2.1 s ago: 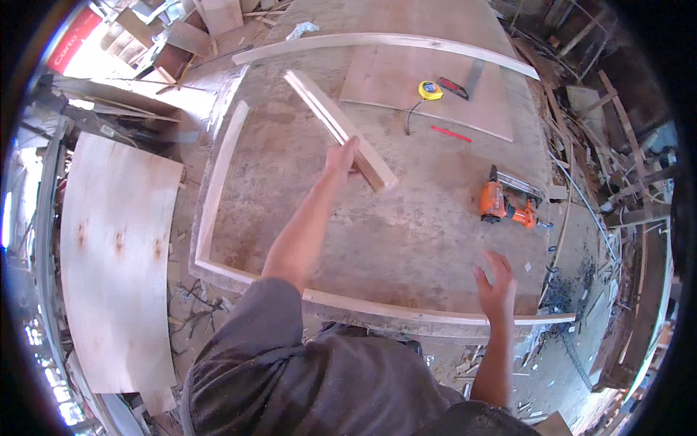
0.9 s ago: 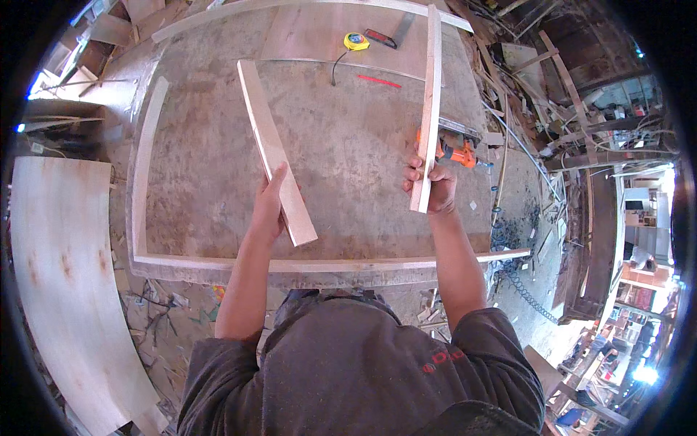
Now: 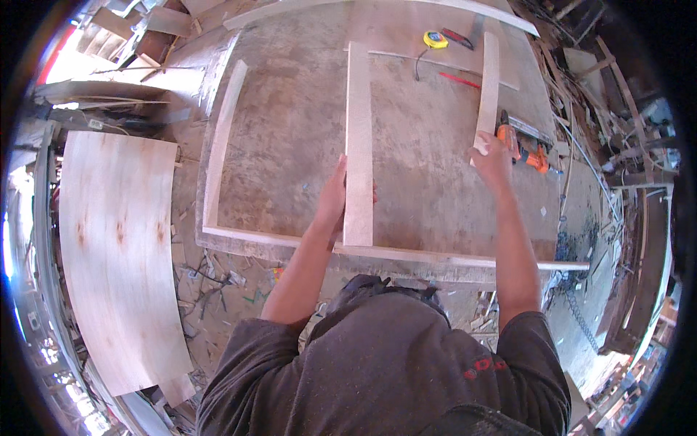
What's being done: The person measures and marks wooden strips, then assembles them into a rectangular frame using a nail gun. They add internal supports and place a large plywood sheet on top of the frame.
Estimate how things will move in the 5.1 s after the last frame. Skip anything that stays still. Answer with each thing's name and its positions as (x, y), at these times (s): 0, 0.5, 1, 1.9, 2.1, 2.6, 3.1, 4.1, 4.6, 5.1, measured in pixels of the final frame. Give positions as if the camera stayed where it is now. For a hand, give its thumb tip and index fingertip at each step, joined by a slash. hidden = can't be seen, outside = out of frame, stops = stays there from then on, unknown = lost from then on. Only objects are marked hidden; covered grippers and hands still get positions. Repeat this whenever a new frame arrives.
short wooden strip: (358, 144) (399, 157) (431, 172) (431, 153) stops
orange nail gun: (523, 146) (523, 146) (523, 146) (523, 146) (523, 146) (510, 138) (629, 228) (516, 319) (482, 317) (488, 324)
L-shaped wooden frame: (392, 254) (392, 254) (411, 254) (428, 250) stops
left hand: (341, 155)/(368, 169) (405, 171)/(397, 171) (341, 262)/(338, 226) (351, 243)/(341, 215) (367, 214)/(354, 195) (398, 189)/(382, 173) (403, 166)/(385, 155) (472, 261)/(468, 264) (474, 297)/(461, 287) (451, 213)/(417, 198)
right hand: (473, 149)/(480, 132) (395, 201)/(406, 179) (430, 204)/(434, 189) (437, 207)/(453, 187) (497, 176)/(503, 166) (516, 155)/(510, 134) (622, 246)/(632, 227) (507, 328)/(506, 310) (472, 324)/(477, 301) (473, 341)/(490, 309)

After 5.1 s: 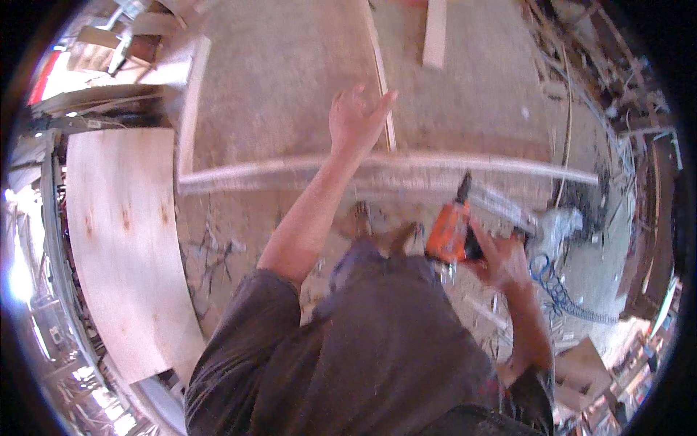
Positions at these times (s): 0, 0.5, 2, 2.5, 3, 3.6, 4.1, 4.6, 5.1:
short wooden strip: (377, 60) (378, 64) (389, 75) (390, 78) (390, 78) (390, 81) stops
orange nail gun: (470, 229) (471, 226) (421, 222) (417, 221) stops
left hand: (400, 105)/(368, 103) (393, 97)/(380, 84) (397, 93)/(388, 85) (400, 97)/(392, 86) (397, 99)/(392, 86) (397, 99)/(393, 87) (399, 93)/(397, 81) stops
right hand: (462, 265)/(474, 215) (463, 260)/(474, 214) (439, 254)/(428, 207) (433, 249)/(422, 209) (433, 250)/(420, 205) (431, 247)/(419, 205) stops

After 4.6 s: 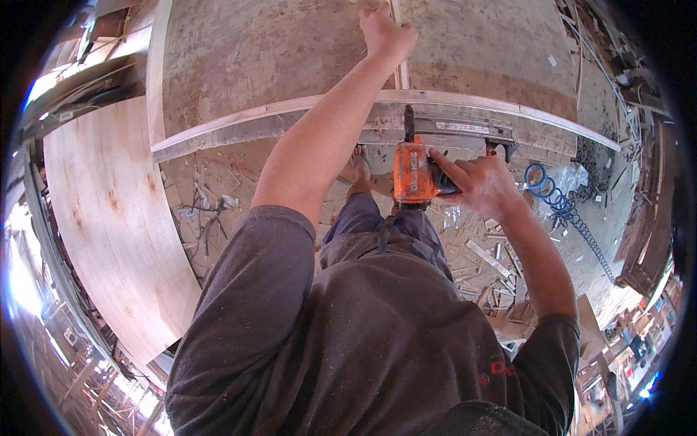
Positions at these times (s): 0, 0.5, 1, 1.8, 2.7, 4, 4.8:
right hand: (445, 200)/(434, 151) (445, 200)/(435, 150) (444, 199)/(433, 150) (441, 193)/(432, 146) (441, 189)/(433, 143) stops

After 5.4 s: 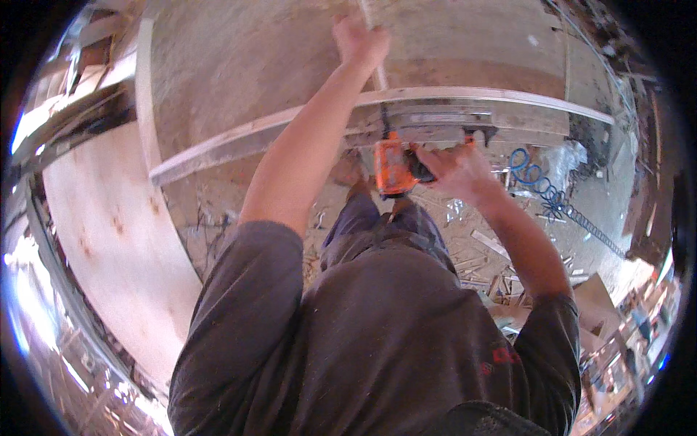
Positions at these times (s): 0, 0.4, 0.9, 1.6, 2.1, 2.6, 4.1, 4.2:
short wooden strip: (367, 16) outside (299, 5) stops
orange nail gun: (409, 161) (442, 167) (521, 176) (537, 186) (536, 202) (542, 187) (597, 110) (597, 110)
L-shaped wooden frame: (383, 95) (385, 97) (380, 99) (368, 100) (331, 109) (335, 110) (335, 120) (336, 120)
left hand: (381, 32)/(374, 20) (375, 33)/(365, 17) (328, 106)/(295, 73) (267, 132)/(255, 120) (244, 137)/(233, 126) (246, 141)/(234, 126) (411, 104)/(424, 133) (419, 105)/(431, 135)
right hand: (426, 180)/(417, 145) (444, 204)/(440, 151) (510, 201)/(530, 168) (522, 209)/(549, 180) (514, 219)/(547, 197) (527, 208)/(552, 186) (601, 139)/(606, 105) (601, 139)/(605, 106)

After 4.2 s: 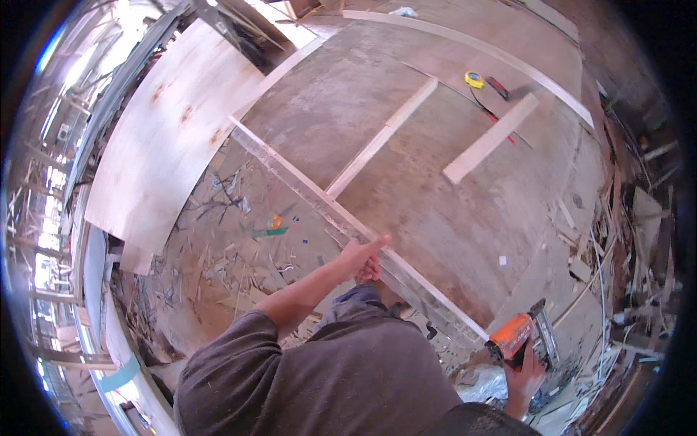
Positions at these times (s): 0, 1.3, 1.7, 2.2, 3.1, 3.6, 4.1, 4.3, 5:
short wooden strip: (493, 137) (501, 130) (530, 118) (535, 115) (522, 106) stops
orange nail gun: (519, 338) (525, 335) (546, 322) (543, 323) (506, 231) (498, 175) (497, 176) (494, 174) (500, 179)
L-shaped wooden frame: (332, 203) (337, 167) (337, 167) (337, 167) (335, 203) (332, 209) (330, 203) (318, 190) (318, 190)
left hand: (384, 239)/(376, 262) (470, 170)/(462, 153) (475, 123)/(474, 114) (485, 107)/(489, 89) (296, 158)/(273, 170) (294, 167)/(280, 166) (290, 161)/(275, 168) (278, 174)/(263, 180) (271, 296)/(268, 298)
right hand: (506, 361)/(530, 338) (502, 361)/(527, 336) (523, 352)/(548, 328) (523, 350)/(546, 333) (512, 260)/(518, 228) (495, 198)/(503, 171) (486, 197)/(501, 168) (483, 195)/(500, 166) (454, 231)/(471, 209)

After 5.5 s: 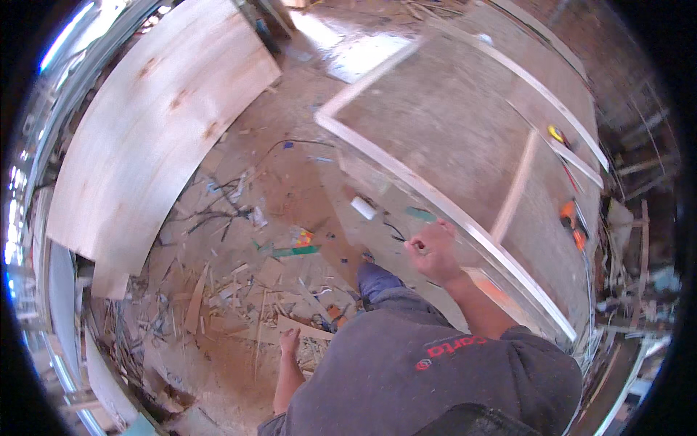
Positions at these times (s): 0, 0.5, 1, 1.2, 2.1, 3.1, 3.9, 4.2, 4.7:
long wooden strip: (541, 89) (541, 89) (541, 89) (541, 89) (541, 89) (522, 100) (515, 123) (522, 138) (520, 125)
left hand: (299, 328)/(295, 329) (261, 312)/(261, 315) (201, 220)/(203, 223) (186, 152)/(188, 155) (305, 50)/(305, 52) (375, 30)/(376, 32) (412, 31)/(412, 32) (419, 27)/(419, 27) (474, 33)/(471, 35)
right hand: (411, 243)/(417, 245) (228, 115)/(231, 113) (226, 108)/(228, 106) (276, 94)/(281, 95) (366, 23)/(369, 25) (474, 54)/(480, 70) (474, 79)/(473, 90) (469, 94)/(469, 104) (466, 85)/(464, 90)

